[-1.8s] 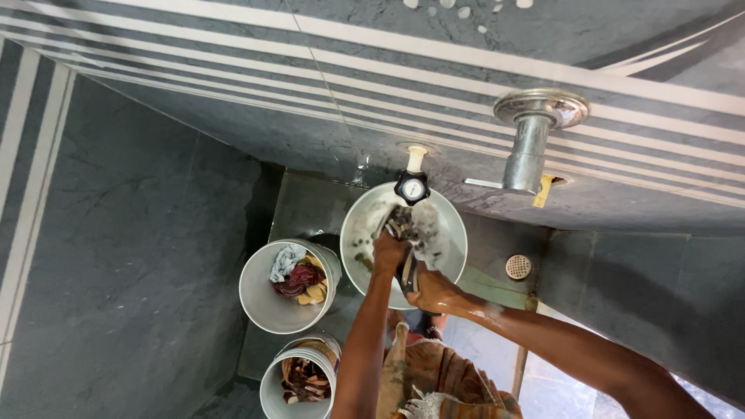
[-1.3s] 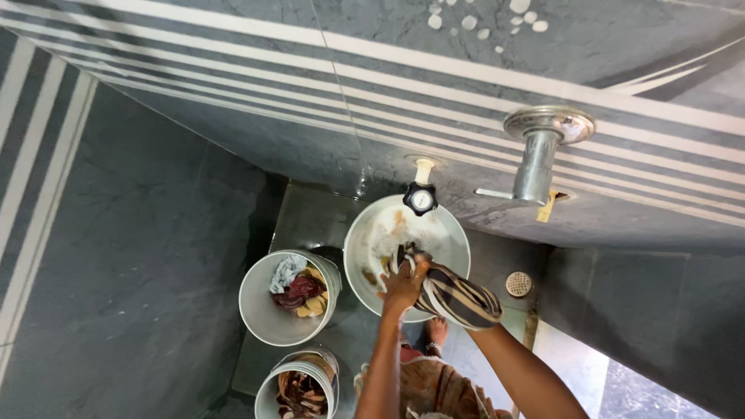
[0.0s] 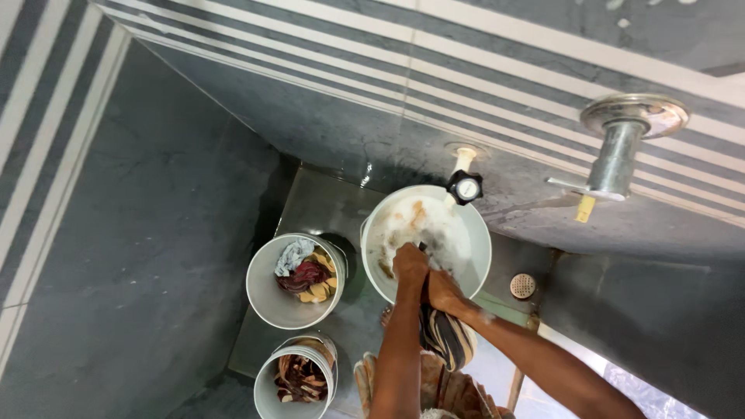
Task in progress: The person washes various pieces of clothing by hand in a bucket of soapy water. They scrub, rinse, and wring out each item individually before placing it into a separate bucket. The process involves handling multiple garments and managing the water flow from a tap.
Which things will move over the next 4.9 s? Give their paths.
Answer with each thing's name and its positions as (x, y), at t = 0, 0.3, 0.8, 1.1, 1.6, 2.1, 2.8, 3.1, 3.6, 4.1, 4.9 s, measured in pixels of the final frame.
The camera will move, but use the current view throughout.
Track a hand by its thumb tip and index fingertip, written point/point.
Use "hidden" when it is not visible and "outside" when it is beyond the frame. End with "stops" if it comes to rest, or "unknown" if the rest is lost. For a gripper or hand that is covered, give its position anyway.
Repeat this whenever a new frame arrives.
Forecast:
black and cream striped garment: (442, 326) (426, 305) (331, 310) (309, 282) (316, 265) stops
brown checked cloth: hidden hidden hidden hidden hidden (430, 268) (432, 252) (446, 258) (430, 278) (437, 264) (460, 270)
left hand: (424, 250)/(416, 251) (389, 259)/(373, 248) (302, 300)/(296, 297) (293, 305)/(296, 301) (402, 266)/(402, 258) (420, 273)/(413, 262) (411, 272)/(407, 256) (407, 271)/(397, 266) (410, 248)/(426, 245) (445, 264)/(444, 258) (496, 270)/(475, 261)
right hand: (421, 297)/(426, 284) (392, 275)/(400, 253) (293, 279)/(304, 277) (308, 276)/(321, 271) (422, 258)/(423, 248) (430, 274)/(436, 253) (457, 260)/(451, 235) (414, 291)/(403, 262) (469, 315)/(442, 296) (459, 246)/(444, 250) (467, 253)/(453, 251)

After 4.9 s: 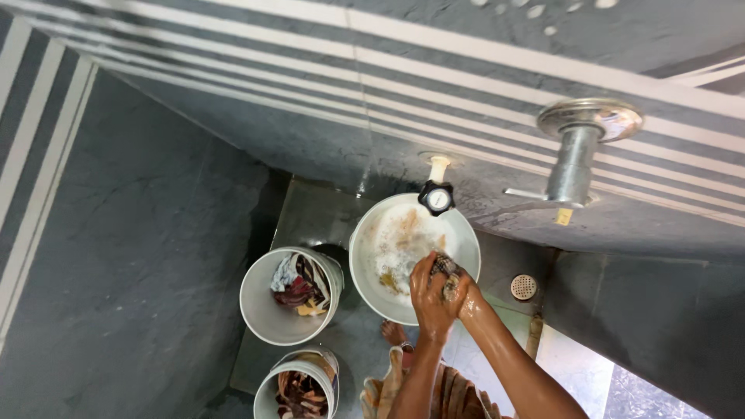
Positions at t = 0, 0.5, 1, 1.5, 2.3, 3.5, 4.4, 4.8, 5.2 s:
brown checked cloth: (446, 277) (433, 264) (369, 281) (308, 293) stops
plain tan garment: hidden hidden (398, 230) (398, 230) hidden (416, 262) (459, 267) (432, 272) (456, 267)
left hand: (465, 278)/(446, 270) (425, 252)/(425, 258) (338, 285)/(333, 280) (277, 321)/(288, 314) (422, 283)/(417, 274) (417, 291)/(416, 257) (414, 275)/(418, 272) (446, 276)/(442, 279) (462, 292)/(449, 265)
right hand: (450, 260)/(437, 259) (441, 255)/(428, 258) (365, 264)/(367, 261) (299, 291)/(302, 288) (422, 267)/(423, 266) (433, 281)/(433, 274) (458, 294)/(472, 256) (437, 288)/(437, 258) (463, 272)/(466, 265)

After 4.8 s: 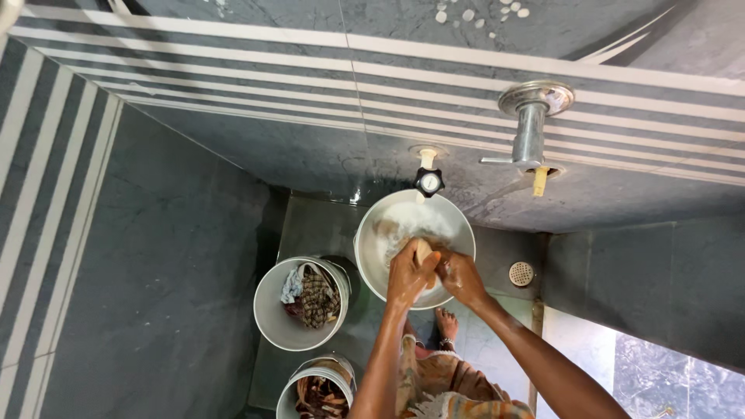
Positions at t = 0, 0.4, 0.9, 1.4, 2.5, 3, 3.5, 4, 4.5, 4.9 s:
plain tan garment: (424, 256) (440, 243) (449, 255) (440, 247) (411, 272) (427, 259) (476, 270) (416, 260) (423, 270) (416, 249)
left hand: (436, 256)/(432, 260) (446, 262)/(434, 242) (441, 249)/(442, 249) (437, 253)/(435, 234) (406, 278)/(402, 267) (430, 266)/(420, 236) (429, 265)/(422, 254) (412, 270)/(411, 265) (416, 283)/(390, 272) (429, 280)/(402, 240)
right hand: (431, 271)/(428, 245) (446, 246)/(448, 241) (462, 264)/(466, 248) (438, 265)/(435, 253) (407, 284)/(401, 263) (429, 270)/(425, 249) (492, 289)/(485, 249) (431, 278)/(440, 227) (413, 283)/(405, 253) (424, 273)/(408, 227)

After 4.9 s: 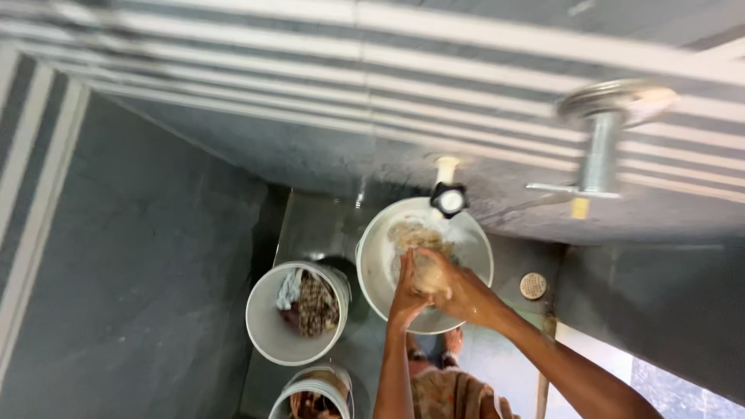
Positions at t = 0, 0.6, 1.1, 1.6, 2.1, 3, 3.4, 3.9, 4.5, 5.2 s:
plain tan garment: (427, 268) (450, 271) (431, 272) (458, 300) (423, 266) (473, 319) (461, 305) (441, 298) (475, 321) (433, 306)
left hand: (440, 299)/(409, 252) (434, 259)/(409, 243) (426, 285)/(413, 278) (474, 320)/(481, 315) (426, 242)/(425, 242) (408, 268)/(401, 265) (408, 259)/(420, 238) (429, 257)/(417, 250) (397, 295)/(405, 251) (393, 243)/(397, 251)
right hand: (438, 298)/(420, 246) (482, 325)/(477, 259) (439, 258)/(418, 263) (499, 302)/(465, 291) (432, 300)/(430, 302) (458, 263)/(431, 268) (469, 290)/(440, 295) (435, 300)/(434, 281) (489, 287)/(466, 303) (416, 297)/(427, 285)

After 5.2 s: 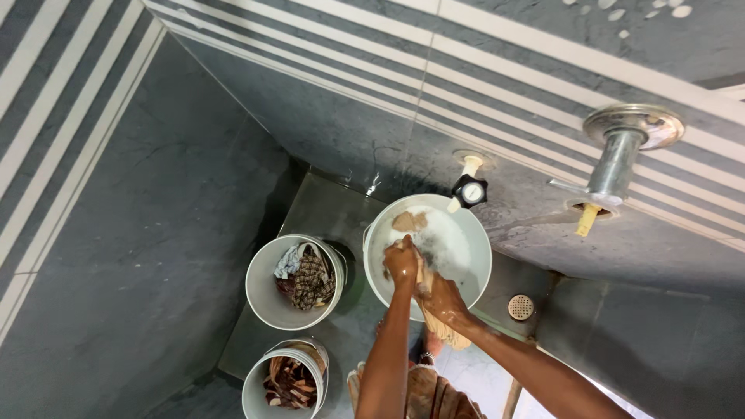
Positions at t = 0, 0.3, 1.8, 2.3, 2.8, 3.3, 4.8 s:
plain tan garment: (433, 303) (422, 297) (317, 293) stops
beige garment with green print: (407, 221) (407, 221) (413, 237) (430, 258) (489, 299) (427, 256) (452, 264)
left hand: (406, 235)/(408, 244) (384, 250)/(391, 249) (418, 262)/(415, 252) (415, 278)/(412, 267) (418, 257)/(424, 259) (418, 265)/(412, 264) (434, 268)/(434, 250)
right hand: (419, 290)/(431, 281) (405, 276)/(404, 277) (419, 265)/(415, 257) (447, 269)/(447, 263) (531, 339)/(548, 334) (457, 293)/(460, 268) (460, 279)/(462, 256)

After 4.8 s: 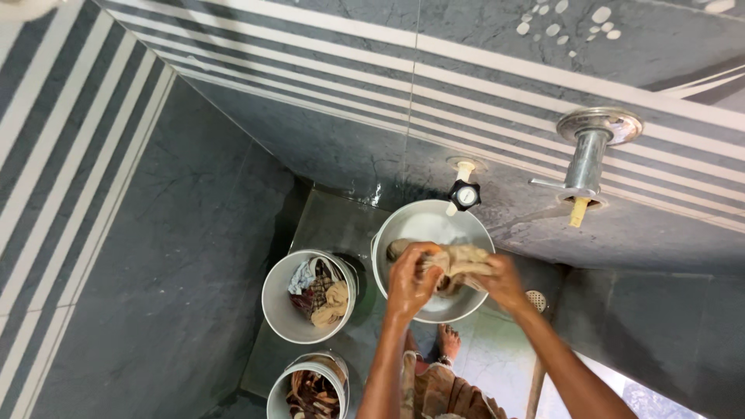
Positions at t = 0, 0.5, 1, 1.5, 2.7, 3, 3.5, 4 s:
beige garment with green print: (454, 263) (536, 301) (424, 242) hidden (557, 347) (449, 264) (443, 261) (532, 313)
left hand: (437, 267)/(435, 250) (430, 263)/(419, 243) (407, 257)/(411, 247) (423, 280)/(426, 273) (454, 267)/(450, 251) (428, 274)/(410, 269) (439, 288)/(407, 246) (458, 259)/(452, 243)
right hand: (464, 276)/(463, 255) (632, 355)/(614, 289) (454, 261)/(448, 248) (431, 277)/(425, 263) (572, 359)/(566, 309) (475, 280)/(487, 242) (450, 292)/(451, 265) (616, 371)/(638, 304)

